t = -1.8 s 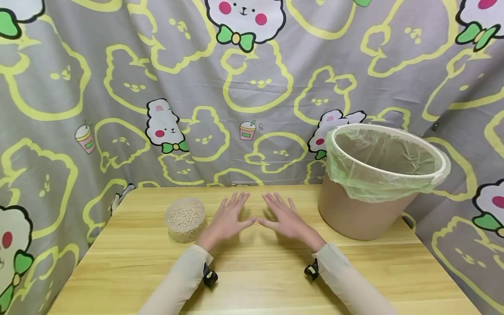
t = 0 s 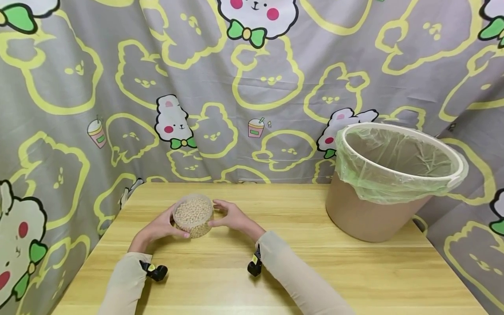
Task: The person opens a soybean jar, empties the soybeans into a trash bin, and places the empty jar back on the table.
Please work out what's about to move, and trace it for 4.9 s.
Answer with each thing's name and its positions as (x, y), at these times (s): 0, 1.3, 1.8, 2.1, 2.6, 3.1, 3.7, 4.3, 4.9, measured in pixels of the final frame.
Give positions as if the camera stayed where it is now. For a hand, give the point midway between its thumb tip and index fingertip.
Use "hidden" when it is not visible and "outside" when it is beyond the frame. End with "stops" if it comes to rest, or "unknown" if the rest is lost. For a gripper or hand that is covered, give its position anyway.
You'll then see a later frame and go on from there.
clear plastic soybean jar: (194, 218) (250, 177) (272, 170) (271, 169) (269, 169) (276, 169) (275, 175) (274, 171) (276, 177)
round clear plastic lid: (193, 211) (250, 169) (272, 163) (271, 162) (270, 162) (277, 165) (277, 169) (277, 166) (283, 169)
left hand: (187, 217) (245, 177) (266, 168) (266, 167) (268, 169) (273, 172) (273, 176) (274, 174) (274, 178)
right hand: (209, 213) (266, 175) (288, 170) (289, 170) (288, 167) (282, 165) (283, 168) (280, 166) (282, 170)

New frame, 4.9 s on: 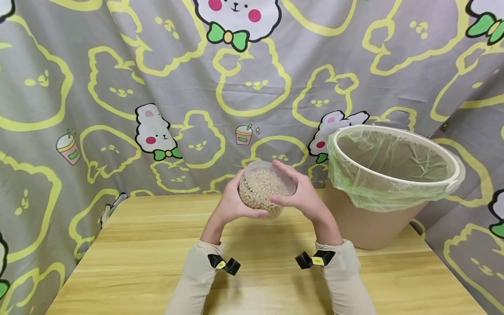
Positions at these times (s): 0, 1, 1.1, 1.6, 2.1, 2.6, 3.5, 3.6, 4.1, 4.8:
clear plastic soybean jar: (263, 191) (221, 173) (220, 173) (221, 174) (224, 176) (226, 175) (229, 177) (228, 176) (228, 176) (255, 163)
round clear plastic lid: (271, 179) (281, 179) (278, 183) (279, 205) (279, 216) (279, 219) (281, 221) stops
left hand: (263, 189) (218, 172) (217, 172) (218, 173) (222, 174) (223, 173) (226, 175) (227, 174) (226, 174) (253, 161)
right hand: (271, 179) (284, 180) (282, 183) (282, 202) (282, 212) (285, 219) (284, 216) (284, 211) (303, 168) (365, 165)

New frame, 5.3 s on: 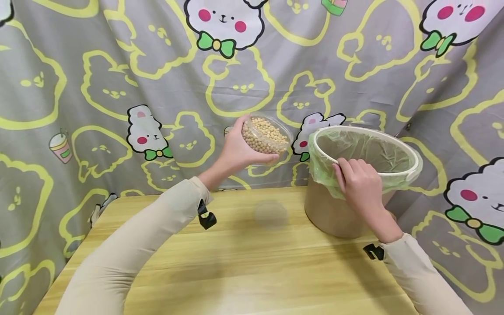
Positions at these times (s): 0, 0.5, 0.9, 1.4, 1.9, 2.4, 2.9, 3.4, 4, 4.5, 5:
clear plastic soybean jar: (265, 137) (287, 127) (297, 129) (304, 127) (305, 126) (307, 125) (310, 125) (311, 125) (311, 124) stops
left hand: (266, 134) (289, 125) (301, 125) (305, 124) (308, 124) (310, 124) (313, 122) (314, 124) (315, 124) stops

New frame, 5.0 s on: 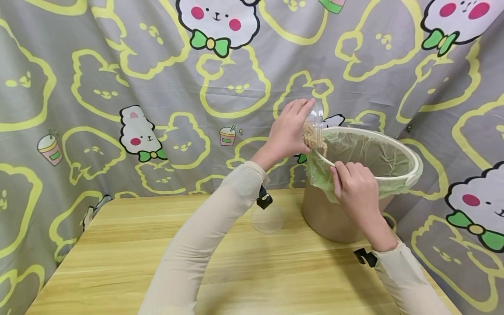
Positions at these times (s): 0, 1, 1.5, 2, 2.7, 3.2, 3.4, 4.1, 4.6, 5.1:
clear plastic soybean jar: (312, 125) (317, 126) (319, 126) (323, 128) (327, 128) (330, 130) (332, 130) (333, 132) (338, 132) (340, 132)
left hand: (315, 125) (319, 124) (321, 123) (322, 121) (323, 121) (327, 120) (329, 121) (335, 121) (342, 123) (344, 124)

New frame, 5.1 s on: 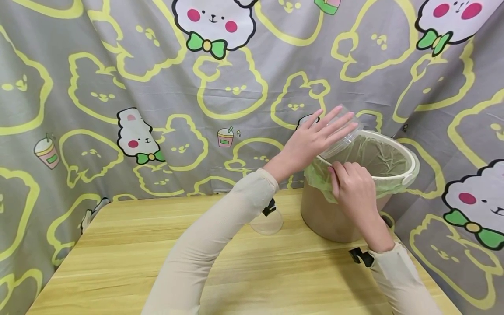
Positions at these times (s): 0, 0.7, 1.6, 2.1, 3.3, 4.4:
clear plastic soybean jar: (336, 132) (337, 130) (336, 130) (324, 125) (240, 178) (224, 213)
left hand: (340, 125) (338, 123) (336, 122) (323, 120) (237, 179) (218, 212)

